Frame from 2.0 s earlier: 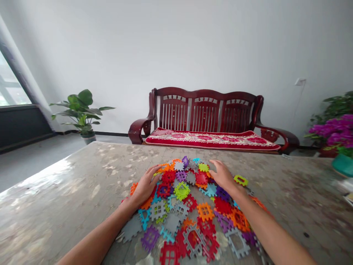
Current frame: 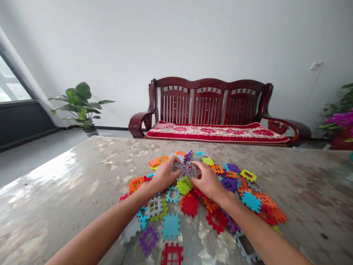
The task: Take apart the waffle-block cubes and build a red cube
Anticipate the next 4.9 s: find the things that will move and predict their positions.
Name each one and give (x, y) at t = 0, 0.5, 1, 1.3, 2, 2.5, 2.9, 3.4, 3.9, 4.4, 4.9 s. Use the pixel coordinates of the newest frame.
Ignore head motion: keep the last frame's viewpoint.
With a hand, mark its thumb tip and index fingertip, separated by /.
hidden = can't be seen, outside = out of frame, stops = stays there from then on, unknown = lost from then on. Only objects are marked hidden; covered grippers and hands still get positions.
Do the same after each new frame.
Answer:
pile of colorful waffle blocks: (196, 195) (191, 197) (197, 204) (197, 205) (201, 194) (202, 192) (202, 191) (204, 189) stops
red window waffle tile: (172, 255) (172, 255) (172, 255) (171, 246) (175, 208) (183, 163) hidden hidden hidden hidden hidden
solid orange waffle tile: hidden (142, 197) (142, 197) (143, 196) (151, 192) (161, 180) (161, 186) (159, 189) (159, 183) (160, 180) (161, 161)
left hand: (179, 170)/(179, 164) (161, 168)/(160, 160) (127, 229)/(146, 181) (137, 207)/(148, 184) (143, 199)/(150, 189) (152, 181)/(156, 179) (152, 172)/(155, 165) (155, 200)/(161, 177) (153, 186)/(156, 181) (153, 183)/(156, 181) (163, 165)/(163, 164)
right hand: (191, 178)/(190, 162) (185, 179)/(186, 162) outside/(161, 219) outside/(161, 217) (175, 211)/(167, 204) (180, 163)/(181, 154) (174, 189)/(171, 175) (166, 204)/(164, 188) (166, 187)/(164, 187) (166, 189)/(162, 183) (182, 165)/(176, 161)

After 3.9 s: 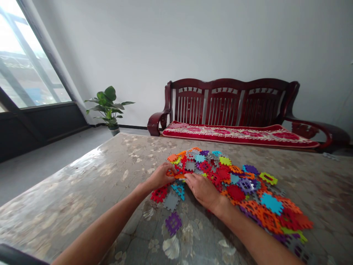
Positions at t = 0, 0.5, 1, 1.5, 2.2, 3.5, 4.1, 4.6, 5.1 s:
pile of colorful waffle blocks: (223, 185) (224, 184) (223, 186) (223, 186) (225, 186) (228, 186) (230, 186) (230, 187) (234, 186)
red waffle tile: (159, 194) (159, 194) (159, 194) (159, 194) (159, 194) (159, 194) (159, 194) (168, 182) (174, 180)
solid orange waffle tile: (179, 176) (180, 174) (181, 157) (190, 166) stops
light blue waffle tiles: hidden hidden (179, 180) (179, 180) (178, 182) (180, 181) (169, 165) (164, 162) (163, 162)
left hand: (173, 179)/(176, 175) (173, 176)/(176, 174) (182, 161)/(182, 160) (177, 155)/(178, 152) (171, 181)/(178, 171) (170, 185)/(173, 176) (166, 165)/(169, 162) (164, 163)/(165, 160) (174, 186)/(175, 180)
right hand: (186, 180)/(184, 180) (186, 182)/(182, 176) (200, 162)/(194, 158) (212, 161)/(207, 152) (182, 196)/(180, 183) (188, 187)/(182, 181) (177, 204)/(176, 181) (171, 203)/(166, 193) (188, 180)/(180, 169)

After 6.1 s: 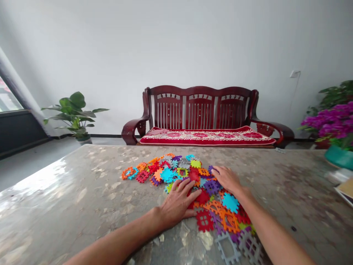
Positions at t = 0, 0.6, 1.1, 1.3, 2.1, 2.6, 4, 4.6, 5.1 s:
pile of colorful waffle blocks: (199, 188) (196, 187) (194, 185) (194, 184) (190, 178) (182, 178) (181, 184) stops
lime green frame waffle tile: hidden hidden (230, 177) (230, 173) (228, 164) stops
left hand: (197, 216)/(202, 192) (211, 188)/(209, 177) (246, 262)/(249, 228) (244, 219)/(240, 201) (185, 164)/(182, 157) (172, 174)/(172, 168) (137, 164)/(139, 160) (138, 165)/(139, 161) (140, 167)/(143, 164)
right hand: (213, 170)/(213, 167) (212, 162)/(209, 161) (229, 167)/(223, 168) (235, 166)/(228, 166) (225, 180)/(222, 171) (221, 177)/(212, 170) (226, 170)/(224, 164) (245, 224)/(247, 199) (233, 172)/(229, 169)

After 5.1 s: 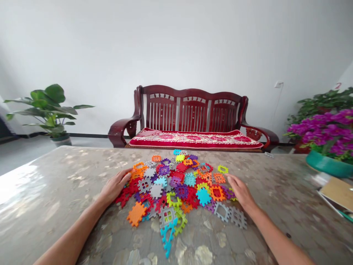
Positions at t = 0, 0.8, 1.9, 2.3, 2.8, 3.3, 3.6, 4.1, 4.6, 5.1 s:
small orange waffle tile: (157, 158) (157, 158) (157, 158) (157, 158) (157, 158) (154, 163) (145, 178) stops
right hand: (229, 178)/(224, 175) (223, 167)/(221, 163) (173, 160)/(171, 157) (164, 163)/(161, 165) (160, 156)/(161, 150) (154, 166)/(154, 162) (150, 172)/(149, 168) (185, 168)/(185, 159) (187, 168)/(186, 157) (184, 169)/(184, 165)

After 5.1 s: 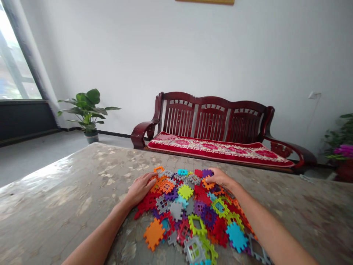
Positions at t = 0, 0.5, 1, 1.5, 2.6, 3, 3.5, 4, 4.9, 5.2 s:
purple and orange waffle tiles: (208, 176) (189, 172) (176, 181) (176, 181) (176, 181) (176, 181) (176, 181) hidden hidden hidden
orange frame waffle tile: hidden hidden hidden (218, 191) (216, 189) (215, 186) (211, 169) (179, 168) (180, 182) (180, 182)
right hand: (206, 182)/(206, 177) (184, 177)/(185, 165) (220, 174)/(221, 167) (225, 194)/(224, 174) (221, 194)/(220, 184) (219, 191)/(216, 183) (211, 174)/(210, 173) (179, 175)/(179, 174) (208, 174)/(207, 168) (258, 205)/(257, 197)

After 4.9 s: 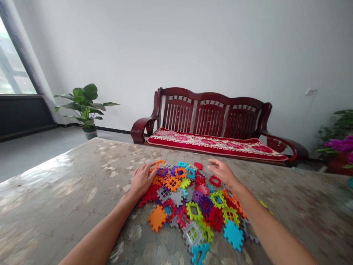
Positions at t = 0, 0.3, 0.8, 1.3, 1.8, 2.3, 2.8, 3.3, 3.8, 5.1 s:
pile of colorful waffle blocks: (193, 202) (193, 202) (193, 200) (191, 200) (190, 201) (190, 201) (190, 201) (190, 201) (187, 198) (189, 197)
orange frame waffle tile: (253, 216) (253, 216) (241, 204) (235, 203) (235, 203) (236, 203) (231, 194) (222, 180) (214, 182) (214, 182)
left hand: (156, 169)/(156, 165) (156, 170)/(157, 167) (156, 170)/(158, 168) (156, 170)/(158, 168) (156, 171)/(157, 168) (157, 171)/(157, 168) (157, 171)/(158, 168) (157, 171)/(157, 168) (157, 171)/(158, 168) (161, 175)/(164, 168)
right hand: (206, 166)/(205, 161) (251, 193)/(251, 186) (238, 193)/(237, 188) (224, 174)/(221, 171) (215, 167)/(213, 162) (240, 218)/(232, 188) (234, 204)/(227, 191) (219, 186)/(216, 176) outside/(186, 208) (221, 173)/(221, 170)

